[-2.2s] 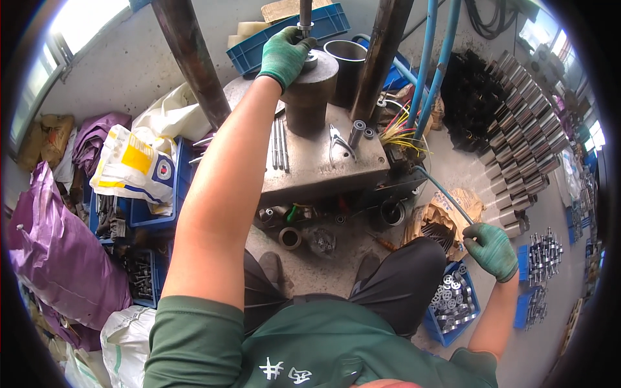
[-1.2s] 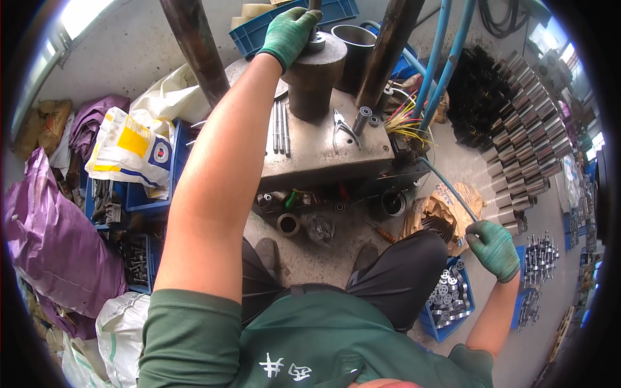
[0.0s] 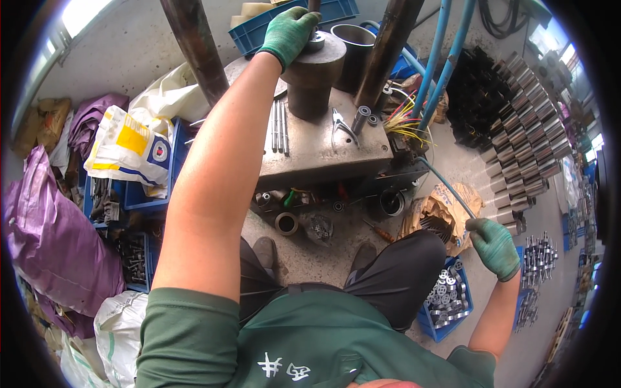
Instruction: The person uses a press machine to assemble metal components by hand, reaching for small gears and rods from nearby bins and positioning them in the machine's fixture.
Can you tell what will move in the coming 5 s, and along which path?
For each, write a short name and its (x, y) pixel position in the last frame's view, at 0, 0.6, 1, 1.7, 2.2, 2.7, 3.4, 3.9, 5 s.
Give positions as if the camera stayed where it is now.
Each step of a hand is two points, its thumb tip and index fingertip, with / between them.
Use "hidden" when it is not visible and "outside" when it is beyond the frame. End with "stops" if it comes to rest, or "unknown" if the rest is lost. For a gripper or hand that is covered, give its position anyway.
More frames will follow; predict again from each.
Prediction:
blue lever with chrome ball knob: (452, 188) (475, 144) (468, 142) (453, 180) (469, 189) stops
steel sleeve tube: (314, 5) outside outside (317, 143) (322, 141) stops
steel shaft with gear and bearing: (315, 40) (317, 39) (324, 36) (328, 199) (327, 218) (236, 161) (219, 164) stops
thin steel shaft: (285, 128) (285, 128) (285, 128) (285, 128) (285, 128) (285, 128) (285, 128) (288, 126) (313, 165)
small ball bearing: (373, 120) (373, 120) (373, 120) (373, 120) (373, 120) (373, 120) (373, 120) (374, 120) (365, 140)
left hand: (318, 17)/(320, 19) (315, 15)/(315, 13) (320, 28)/(320, 17) (325, 167)/(336, 177) (338, 195)/(343, 208) (222, 151)/(225, 151) (267, 160)/(263, 150) (299, 170)/(293, 165) (313, 179)/(318, 176)
right hand: (476, 233)/(472, 222) (507, 88)/(512, 90) (506, 84)/(508, 96) (458, 211)/(466, 198) (376, 205)/(376, 198) (365, 205)/(362, 198) (360, 165)/(358, 156) (371, 125)/(372, 111) (370, 142)/(364, 130)

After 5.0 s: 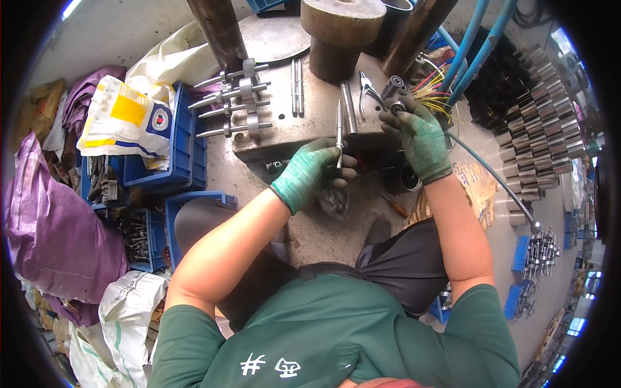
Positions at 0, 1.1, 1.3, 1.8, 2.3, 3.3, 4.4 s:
thin steel shaft: (340, 134) (375, 155) (374, 151) (380, 151) (376, 140) hidden hidden
small ball bearing: (397, 110) (385, 123) (384, 121) (392, 119) (380, 128) hidden hidden
left hand: (339, 149)/(343, 145) (363, 182)/(368, 169) (363, 182)/(368, 168) (365, 178)/(372, 163) (364, 168)/(366, 151) (252, 108)/(243, 96) (338, 153)/(346, 147)
right hand: (403, 113)/(396, 99) (392, 114)/(377, 112) (393, 114)/(377, 114) (402, 111)/(381, 108) (387, 119)/(369, 118) (456, 157)/(454, 151) (443, 291)/(444, 291)

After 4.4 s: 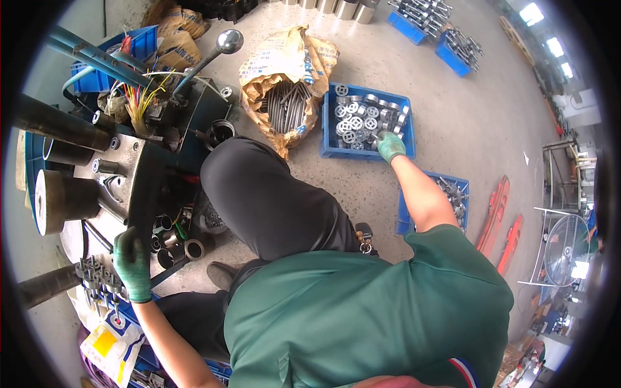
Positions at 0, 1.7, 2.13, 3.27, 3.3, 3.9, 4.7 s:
round slotted metal gear: hidden hidden hidden (266, 140) (245, 153) (153, 237) (99, 195)
round slotted metal gear: hidden hidden hidden (221, 153) (200, 172) (165, 211) (147, 235)
left hand: (139, 239)/(137, 230) (161, 252)/(159, 245) (168, 250)/(165, 245) (193, 239)/(188, 220) (190, 239)/(184, 216) (137, 224)/(152, 222) (155, 229)/(154, 229)
right hand: (377, 139)/(379, 137) (340, 135)/(354, 135) (343, 139)/(351, 137) (269, 130)/(270, 128) (245, 144)/(250, 139) (152, 242)/(157, 232) (106, 175)/(102, 180)

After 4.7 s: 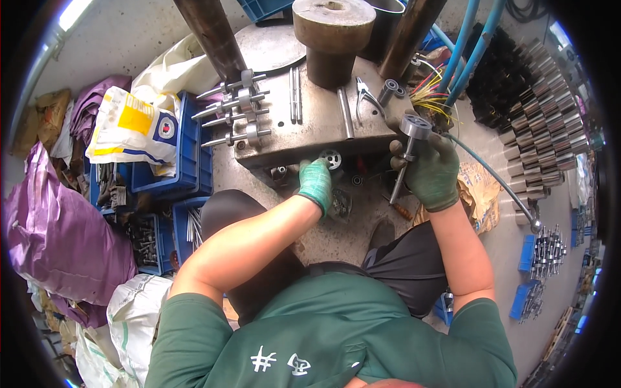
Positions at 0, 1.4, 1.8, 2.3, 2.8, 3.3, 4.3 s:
blue lever with chrome ball knob: (495, 175) (495, 175) (495, 175) (495, 175) (489, 169) (503, 142) (489, 164)
steel sleeve tube: (345, 113) (345, 112) (347, 112) (349, 112) (335, 103) outside outside
thin steel shaft: (404, 167) (368, 162) (370, 157) (369, 157) (354, 161) (310, 22) outside
small ball bearing: (408, 157) (366, 156) (365, 143) (365, 143) (349, 141) (300, 13) outside
round slotted metal gear: (415, 126) (362, 13) (345, 1) (339, 5) stops
left hand: (327, 160)/(318, 154) (374, 170)/(376, 169) (373, 164)/(373, 158) (370, 164)/(360, 149) (360, 164)/(356, 142) (317, 18)/outside outside
right hand: (437, 134)/(408, 112) (363, 27)/(373, 1) (339, 7)/outside (393, 36)/(388, 15) (511, 203)/(514, 186) (539, 108)/(558, 90) (522, 184)/(523, 164)

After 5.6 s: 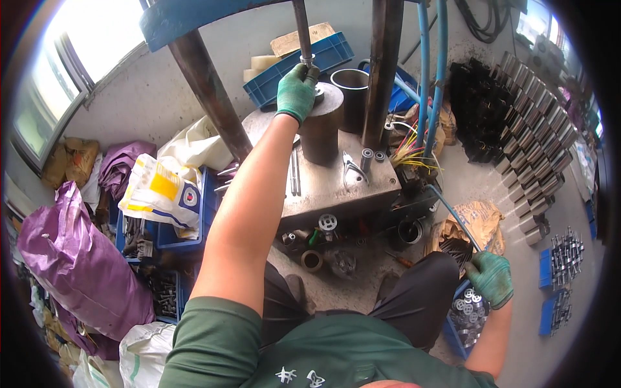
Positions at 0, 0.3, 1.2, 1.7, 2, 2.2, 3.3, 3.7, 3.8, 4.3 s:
blue lever with chrome ball knob: (456, 216) (457, 214) (452, 217) (456, 214) (455, 217) (454, 216) (458, 215) (456, 209) (455, 206) (474, 165)
steel sleeve tube: (302, 27) (307, 34) (309, 43) (307, 44) stops
thin steel shaft: (310, 68) (313, 71) (311, 70) (311, 71) (311, 81) (313, 83) stops
right hand: (469, 267)/(475, 268) (476, 257)/(477, 253) (475, 268)/(473, 263) (478, 260)/(480, 259) (473, 267)/(478, 266) (473, 267)/(478, 265) (480, 258)/(475, 252) (483, 249)/(477, 240) (488, 237)/(483, 228) (502, 109)/(505, 104)

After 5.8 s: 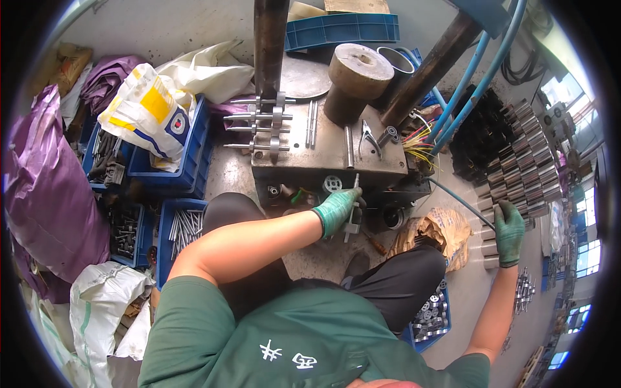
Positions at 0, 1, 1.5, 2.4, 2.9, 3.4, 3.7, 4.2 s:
thin steel shaft: (352, 208) (252, 134) stops
thin steel shaft: (314, 124) (314, 124) (315, 113) (328, 174) (364, 186) (363, 185) (365, 183) (362, 179)
small ball bearing: (395, 139) (395, 139) (394, 136) (401, 135) (374, 153) (376, 156) (373, 163) (363, 169)
round slotted metal gear: (351, 228) (272, 134) stops
left hand: (358, 185)/(362, 200) (246, 140)/(248, 140) (324, 155)/(324, 136) (321, 180)/(323, 173) (362, 197)/(365, 190) (360, 197)/(363, 186) (358, 200)/(360, 192) (356, 193)/(359, 185)
right hand: (498, 207)/(499, 202) (436, 173)/(437, 158) (390, 139)/(392, 125) (399, 140)/(398, 132) (380, 158)/(374, 145) (384, 152)/(369, 149) (380, 156)/(368, 153) (371, 164)/(355, 160)

